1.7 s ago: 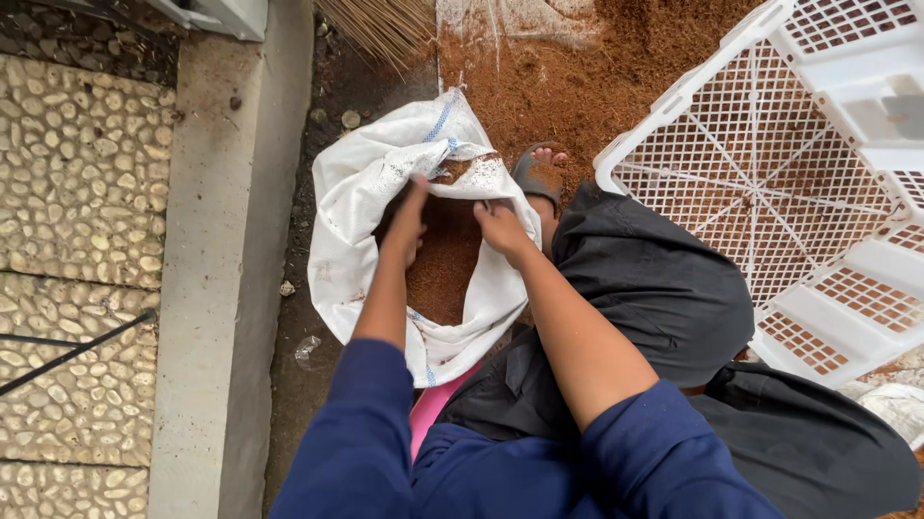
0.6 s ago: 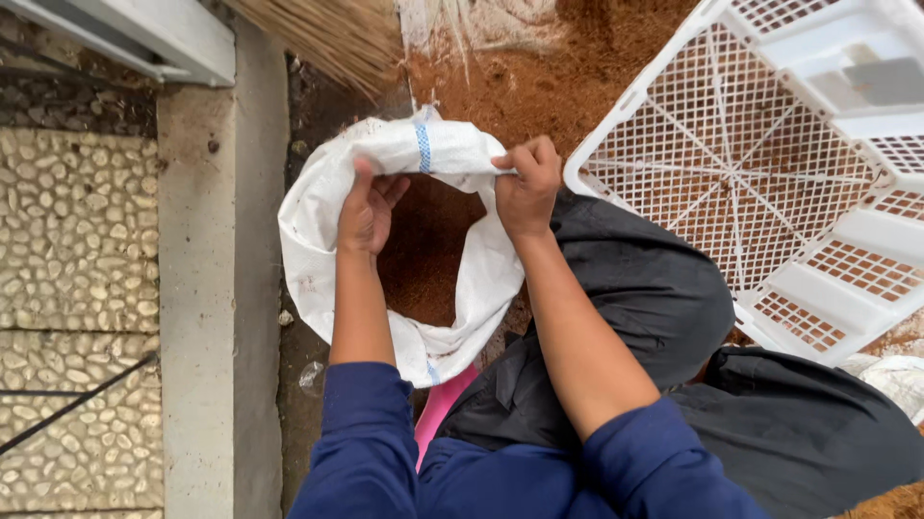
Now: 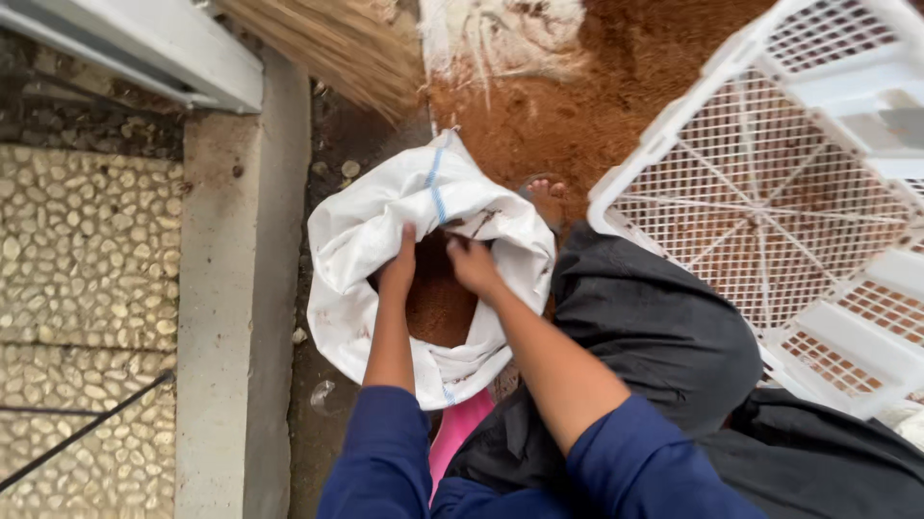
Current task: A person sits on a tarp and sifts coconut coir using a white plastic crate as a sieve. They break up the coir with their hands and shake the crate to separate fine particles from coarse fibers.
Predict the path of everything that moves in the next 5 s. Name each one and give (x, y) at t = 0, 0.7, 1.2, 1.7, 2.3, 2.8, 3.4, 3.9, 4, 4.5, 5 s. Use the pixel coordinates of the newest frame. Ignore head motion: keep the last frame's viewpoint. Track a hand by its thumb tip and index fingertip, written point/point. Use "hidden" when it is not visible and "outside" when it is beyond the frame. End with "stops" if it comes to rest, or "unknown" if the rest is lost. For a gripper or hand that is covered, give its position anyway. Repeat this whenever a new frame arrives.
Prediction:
white woven sack with blue stripe: (429, 271) (440, 252) stops
light brown fibrous coir clump: hidden hidden hidden hidden (453, 285) (459, 285) (452, 266) outside outside outside (890, 206)
left hand: (404, 210)/(387, 228) (442, 201)/(422, 197) (450, 220)/(427, 199) (408, 259)/(422, 235) (431, 244)/(421, 242) (462, 241)/(423, 251) (470, 230)/(412, 235) outside outside outside outside/(898, 116)
right hand: (449, 244)/(460, 241) (466, 194)/(480, 195) (481, 191)/(512, 187) (483, 221)/(502, 207) (451, 249)/(471, 239) (452, 263)/(460, 254) (449, 220)/(440, 213) outside outside outside (920, 202)/outside

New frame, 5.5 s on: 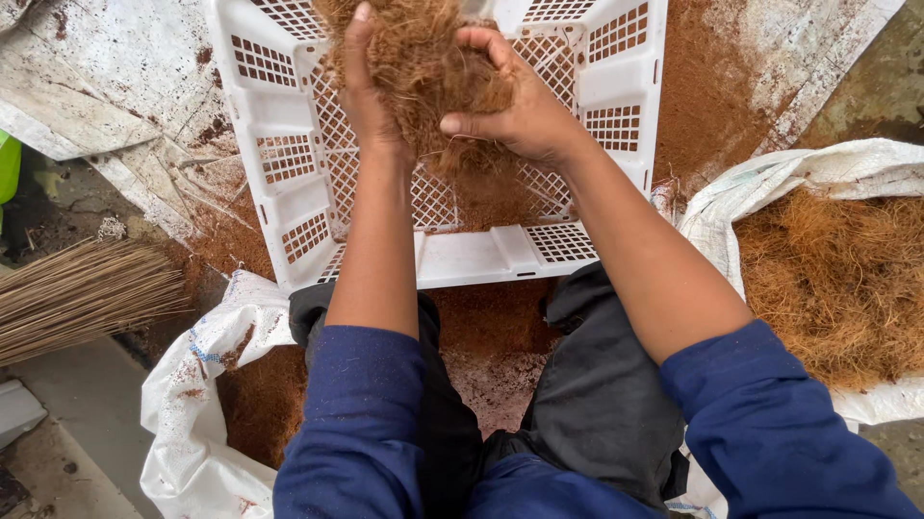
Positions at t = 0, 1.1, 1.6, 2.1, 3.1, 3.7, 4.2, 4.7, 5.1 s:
light brown fibrous coir clump: (426, 75) (430, 78) (437, 80) (412, 81) (422, 71) (477, 60) (467, 65) (475, 70) (461, 78)
left hand: (374, 33)/(378, 35) (391, 41)/(382, 32) (436, 49)/(402, 20) (355, 68)/(386, 53) (420, 44)/(350, 8) (456, 48)/(437, 23) (457, 67)/(442, 55) (466, 56)/(489, 74) (447, 39)/(444, 79)
right hand: (448, 124)/(457, 48) (444, 181)/(493, 50) (479, 152)/(482, 98) (441, 188)/(500, 38) (487, 155)/(513, 57) (499, 87)/(492, 39) (514, 103)/(501, 51) (466, 149)/(477, 28) (463, 133)/(488, 84)

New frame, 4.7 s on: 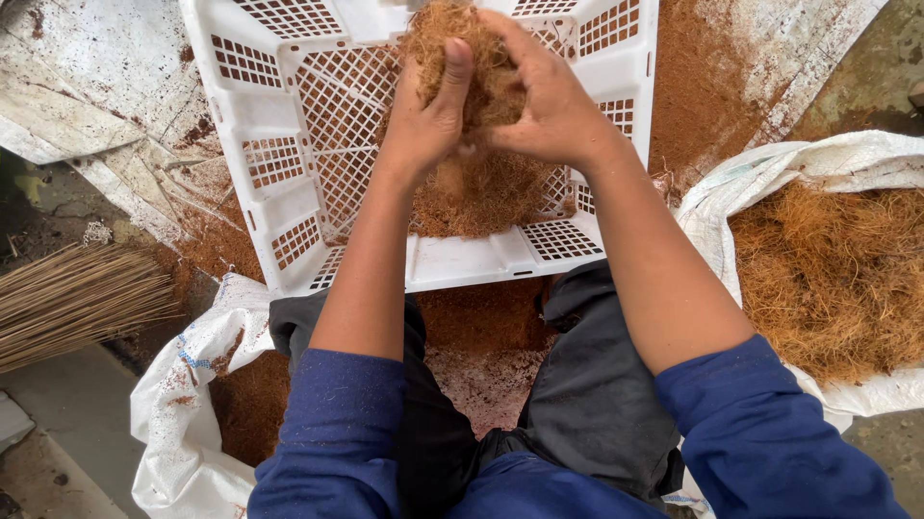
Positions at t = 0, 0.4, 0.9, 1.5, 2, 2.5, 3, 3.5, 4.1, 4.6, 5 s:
light brown fibrous coir clump: (469, 69) (457, 77) (426, 111) (452, 129) (524, 92) (534, 97) stops
left hand: (459, 52)/(483, 70) (439, 34)/(437, 75) (393, 32)/(380, 58) (354, 82)/(298, 76) (379, 94)/(317, 82) (394, 106)/(326, 85) (412, 129)/(358, 110) (414, 134)/(368, 120) (411, 136)/(372, 129) (404, 134)/(353, 118) (401, 143)/(369, 142)
right hand: (460, 147)/(470, 23) (457, 131)/(482, 80) (457, 150)/(445, 143) (385, 164)/(359, 120) (506, 129)/(518, 126) (497, 155)/(487, 94) (478, 170)/(481, 177) (508, 226)/(498, 214) (436, 239)/(413, 198) (419, 208)/(430, 202) (387, 228)/(401, 232)

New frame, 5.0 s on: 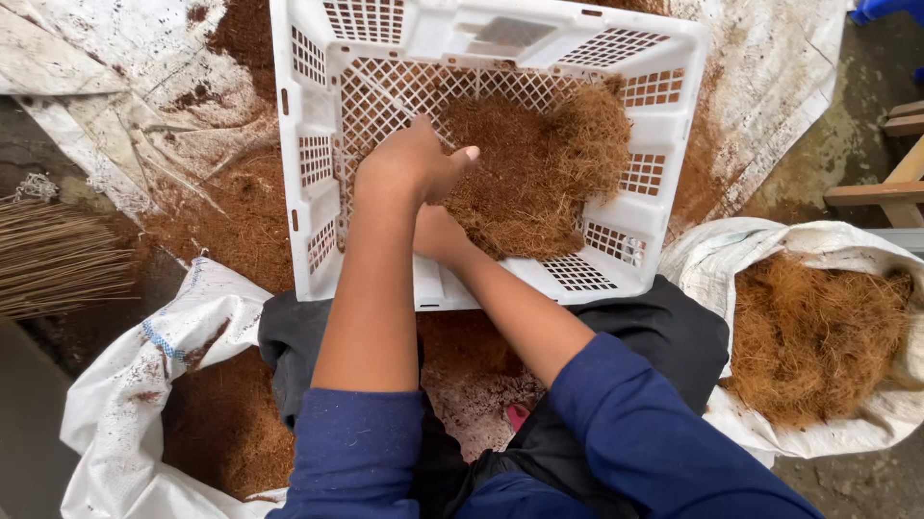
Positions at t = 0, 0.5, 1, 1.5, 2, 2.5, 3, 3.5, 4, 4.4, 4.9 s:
left hand: (471, 157)/(427, 148) (476, 153)/(429, 143) (474, 147)/(426, 134) (473, 151)/(427, 138) (474, 149)/(427, 137) (463, 154)/(412, 128) (467, 150)/(413, 124) (470, 152)/(417, 134) (463, 153)/(410, 125) (472, 151)/(420, 128) (467, 156)/(420, 141)
right hand: (403, 234)/(414, 241) (460, 162)/(460, 165) (487, 153)/(486, 166) (486, 199)/(545, 195) (467, 194)/(475, 193) (449, 260)/(430, 247) (478, 210)/(483, 191) (472, 179)/(512, 202) (450, 248)/(446, 235) (395, 241)/(404, 190) (432, 219)/(445, 214)

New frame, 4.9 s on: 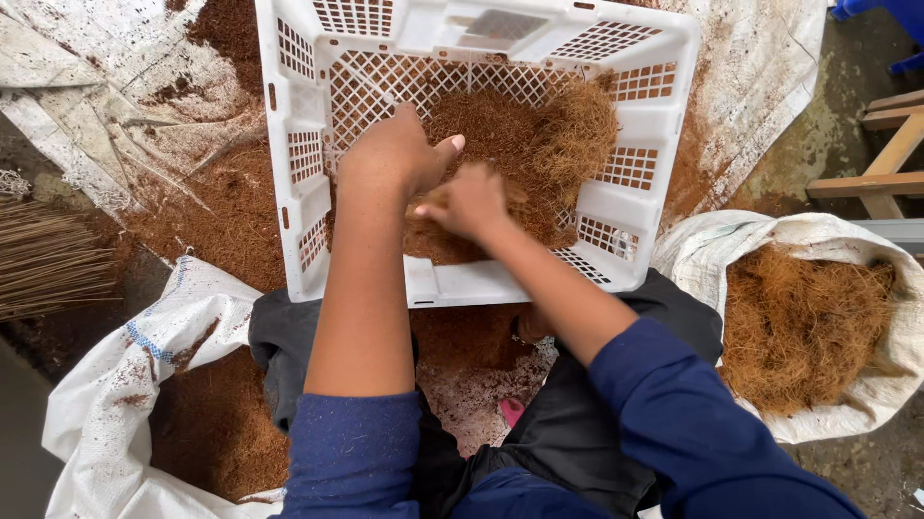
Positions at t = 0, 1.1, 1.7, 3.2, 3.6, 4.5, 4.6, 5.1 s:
light brown fibrous coir clump: (573, 137) (535, 181) (530, 189) (511, 183) stops
dark brown coir clump: hidden hidden hidden hidden hidden (317, 416) (316, 417) (311, 437)
left hand: (460, 152)/(411, 136) (467, 145)/(420, 130) (470, 147)/(426, 130) (306, 289)/(284, 196) (268, 398)/(249, 413) (291, 379)/(297, 387) (290, 404)/(286, 407) (285, 414)/(280, 431)
right hand: (423, 216)/(436, 210) (519, 194)/(541, 181) (519, 158)/(538, 178) (484, 210)/(470, 172) (167, 460)/(148, 439) (293, 376)/(328, 368) (287, 381)/(326, 373) (264, 400)/(325, 376)

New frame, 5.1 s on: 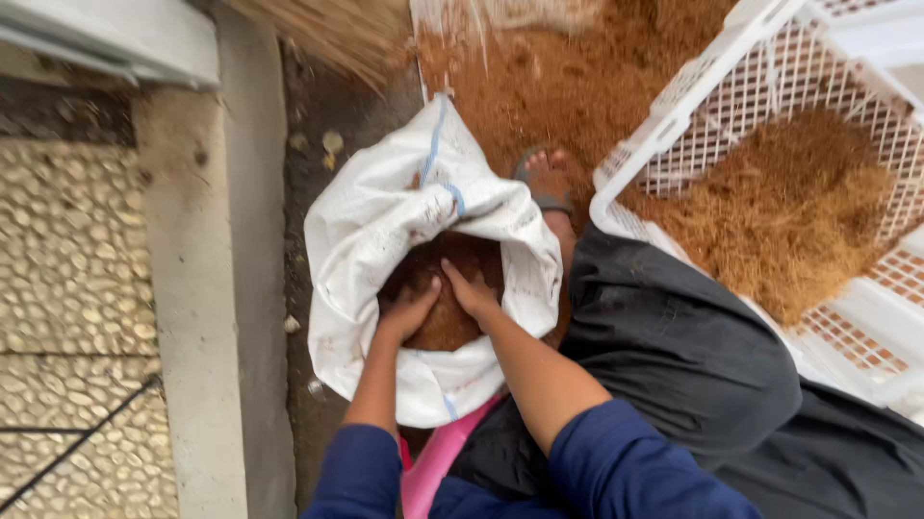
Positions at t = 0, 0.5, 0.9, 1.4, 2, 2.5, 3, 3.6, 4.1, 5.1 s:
dark brown coir clump: (442, 310) (448, 303) (449, 292) (882, 215) outside outside outside outside outside outside
left hand: (444, 278)/(410, 287) (443, 274)/(411, 283) (465, 273)/(408, 270) (871, 213)/(815, 138) outside outside outside outside outside outside
right hand: (446, 256)/(480, 270) (422, 261)/(449, 277) (433, 258)/(442, 251) outside/(895, 139) outside outside outside outside outside outside

